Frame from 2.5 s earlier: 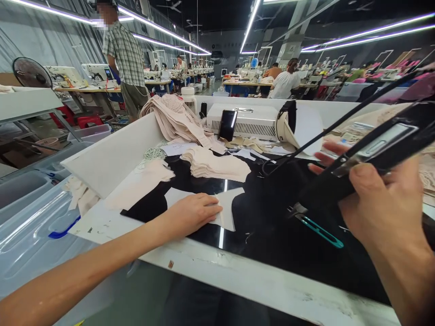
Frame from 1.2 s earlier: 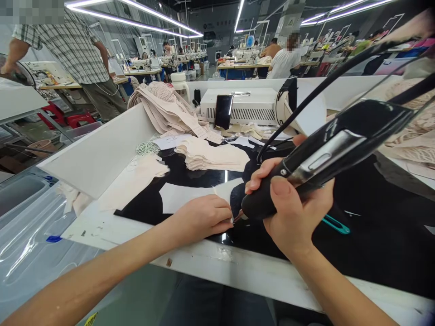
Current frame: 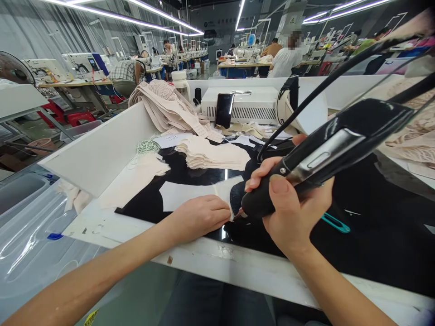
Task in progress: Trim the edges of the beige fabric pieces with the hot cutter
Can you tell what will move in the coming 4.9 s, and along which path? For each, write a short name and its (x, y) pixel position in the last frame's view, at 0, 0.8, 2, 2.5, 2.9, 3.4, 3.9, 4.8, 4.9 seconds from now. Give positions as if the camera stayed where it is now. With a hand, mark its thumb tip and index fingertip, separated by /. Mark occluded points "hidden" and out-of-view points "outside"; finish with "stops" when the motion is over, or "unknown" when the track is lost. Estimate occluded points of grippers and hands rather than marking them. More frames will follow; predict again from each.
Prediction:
black hot cutter: (324, 158) (323, 157) (308, 156) (312, 157) (307, 155) (352, 148) (342, 140) (341, 145) (352, 148)
beige fabric piece: (200, 192) (200, 193) (200, 192) (199, 193) (200, 193) (201, 206) (185, 205) stops
left hand: (229, 219)/(228, 221) (225, 222)/(228, 221) (226, 220)/(231, 218) (226, 220)/(230, 217) (225, 220)/(231, 215) (215, 235)/(217, 234) (243, 215)/(245, 214) (238, 216)/(243, 215) (239, 216)/(243, 215)
right hand: (265, 173)/(283, 167) (263, 174)/(286, 165) (260, 165)/(277, 165) (261, 169)/(278, 166) (257, 167)/(273, 167) (282, 161)/(302, 157) (291, 148)/(307, 153) (289, 153)/(305, 157) (296, 155)/(309, 157)

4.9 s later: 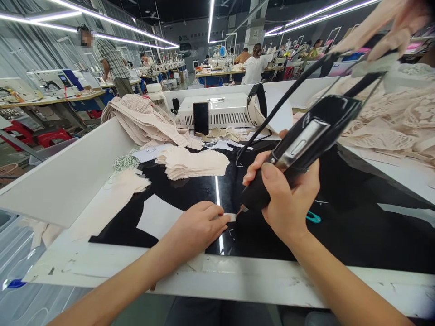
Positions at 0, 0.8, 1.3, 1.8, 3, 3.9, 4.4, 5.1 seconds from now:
black hot cutter: (299, 150) (301, 156) (303, 156) (304, 150) (277, 153) (275, 159) (293, 161) (283, 164)
beige fabric piece: (170, 221) (169, 218) (172, 217) (175, 218) (174, 218) (174, 217) (172, 217) (175, 210)
left hand: (225, 222)/(229, 221) (215, 221)/(217, 225) (213, 221)/(217, 226) (214, 223)/(220, 228) (215, 225)/(220, 229) (211, 225)/(217, 229) (209, 223)/(217, 230) (191, 222)/(204, 223)
right hand: (256, 162)/(271, 160) (255, 172)/(272, 168) (254, 172)/(278, 164) (255, 165)/(284, 160) (237, 164)/(258, 162) (234, 177)/(252, 170) (246, 175)/(268, 163) (235, 175)/(263, 172)

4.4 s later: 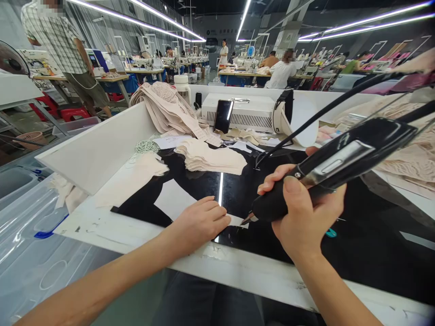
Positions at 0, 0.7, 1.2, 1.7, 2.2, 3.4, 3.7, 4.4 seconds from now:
black hot cutter: (332, 167) (321, 168) (323, 173) (323, 158) (291, 151) (272, 147) (268, 145) (283, 138)
beige fabric piece: (184, 204) (186, 198) (187, 198) (195, 202) (194, 202) (195, 202) (194, 201) (200, 204)
left hand: (218, 217)/(224, 224) (199, 213)/(212, 215) (210, 219)/(212, 219) (229, 258)/(225, 218) (230, 263)/(227, 219) (228, 257)/(227, 221) (228, 260)/(227, 221) (182, 214)/(201, 209)
right hand: (277, 173)/(298, 167) (268, 171)/(293, 174) (266, 176)/(291, 179) (266, 162)/(292, 164) (250, 155)/(269, 161) (236, 152)/(258, 154) (234, 149)/(256, 150) (243, 144)/(265, 147)

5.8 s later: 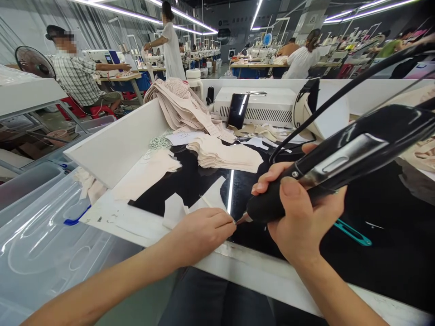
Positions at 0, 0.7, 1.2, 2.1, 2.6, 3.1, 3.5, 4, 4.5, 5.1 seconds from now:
black hot cutter: (340, 163) (326, 154) (309, 150) (320, 166) (318, 156) (305, 148) (308, 154) (306, 154) (305, 151) (294, 144)
beige fabric piece: (203, 205) (206, 201) (209, 199) (227, 229) (227, 230) (228, 231) (218, 249) (212, 244) (215, 249) (217, 249)
left hand: (228, 228)/(231, 232) (224, 227)/(231, 224) (223, 231)/(234, 226) (234, 240)/(230, 230) (226, 241)/(228, 228) (230, 246)/(231, 228) (230, 228)/(227, 224) (216, 223)/(222, 218) (220, 237)/(226, 224) (221, 237)/(227, 225)
right hand: (274, 175)/(296, 166) (271, 159)/(300, 156) (259, 158)/(287, 154) (267, 175)/(296, 158) (263, 165)/(285, 162) (253, 158)/(280, 154) (257, 163)/(284, 158) (256, 166)/(278, 161) (253, 158)/(283, 158) (248, 155)/(271, 155)

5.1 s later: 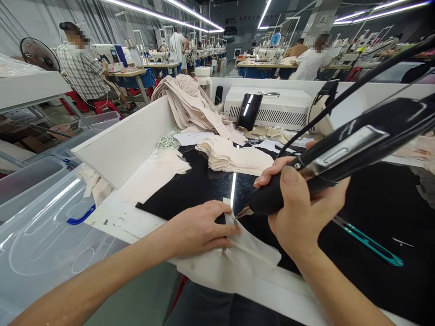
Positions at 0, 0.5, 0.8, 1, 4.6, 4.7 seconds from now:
black hot cutter: (336, 154) (333, 155) (391, 153) (419, 146) outside outside
beige fabric piece: (228, 257) (224, 255) (226, 254) (223, 247) (165, 318) (172, 307)
teal thread snips: (367, 242) (367, 242) (367, 242) (367, 242) (249, 310) (247, 299)
left hand: (231, 245)/(237, 231) (228, 235)/(236, 227) (230, 221)/(233, 213) (230, 213)/(225, 219) (212, 305)/(199, 277) (217, 292)/(202, 272)
right hand: (277, 162)/(300, 163) (272, 160)/(293, 164) (298, 158)/(328, 156) (307, 164)/(342, 146) (240, 253)/(216, 245) (243, 257)/(220, 248)

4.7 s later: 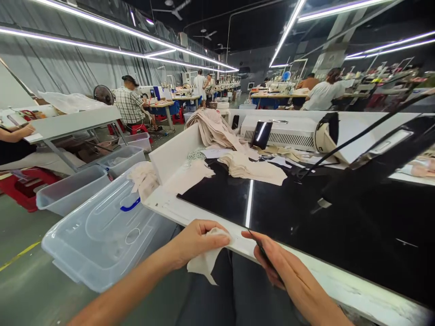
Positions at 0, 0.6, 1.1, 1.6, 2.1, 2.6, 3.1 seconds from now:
beige fabric piece: (207, 259) (219, 246) (222, 243) stops
teal thread snips: (262, 251) (251, 236) (251, 230) stops
left hand: (241, 244)/(227, 246) (256, 237)/(240, 243) (255, 233)/(240, 241) (253, 234)/(240, 240) (253, 232)/(241, 239) (250, 234)/(240, 240) (253, 238)/(242, 242)
right hand: (260, 232)/(240, 238) (252, 237)/(233, 239) (250, 231)/(229, 234) (248, 230)/(227, 235) (249, 228)/(228, 241) (248, 227)/(228, 241) (247, 229)/(226, 237)

